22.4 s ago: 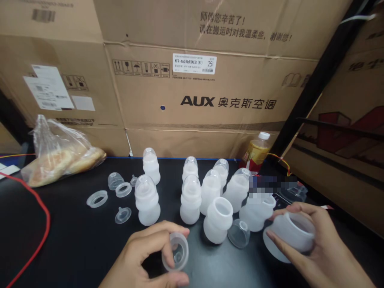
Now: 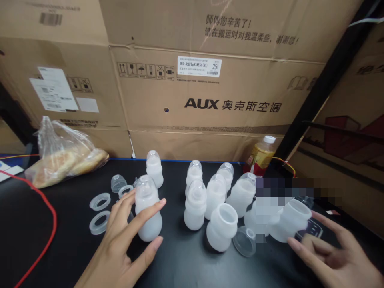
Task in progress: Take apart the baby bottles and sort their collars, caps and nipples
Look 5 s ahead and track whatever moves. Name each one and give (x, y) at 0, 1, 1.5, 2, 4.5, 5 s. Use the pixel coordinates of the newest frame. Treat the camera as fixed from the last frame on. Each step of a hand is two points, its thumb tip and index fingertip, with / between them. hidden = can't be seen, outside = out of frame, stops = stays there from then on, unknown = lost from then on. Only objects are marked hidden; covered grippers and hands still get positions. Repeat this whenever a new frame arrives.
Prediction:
frosted baby bottle body: (290, 221) (255, 207) (256, 203) stops
frosted baby bottle body: (149, 219) (149, 220) (149, 220) (148, 219) (222, 281) (229, 282)
clear cap, collar and nipple assembly: (146, 190) (146, 189) (147, 189) (147, 189) (180, 271) (181, 271)
frosted baby bottle body: (222, 227) (222, 227) (222, 227) (221, 226) (236, 211) (236, 211)
left hand: (149, 229)/(160, 205) (152, 228)/(164, 206) (150, 226)/(163, 206) (148, 224)/(164, 206) outside/(190, 273) (206, 282)/(188, 283)

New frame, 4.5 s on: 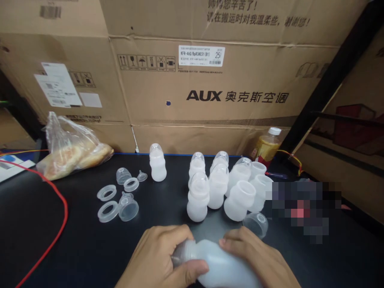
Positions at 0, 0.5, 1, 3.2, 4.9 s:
frosted baby bottle body: (225, 266) (232, 265) (233, 263) (245, 253) (234, 224)
clear cap, collar and nipple assembly: (185, 255) (185, 255) (190, 253) (201, 251) hidden
left hand: (214, 272)/(195, 258) (209, 265)/(192, 267) (215, 287)/(203, 247) (218, 281)/(203, 250) unknown

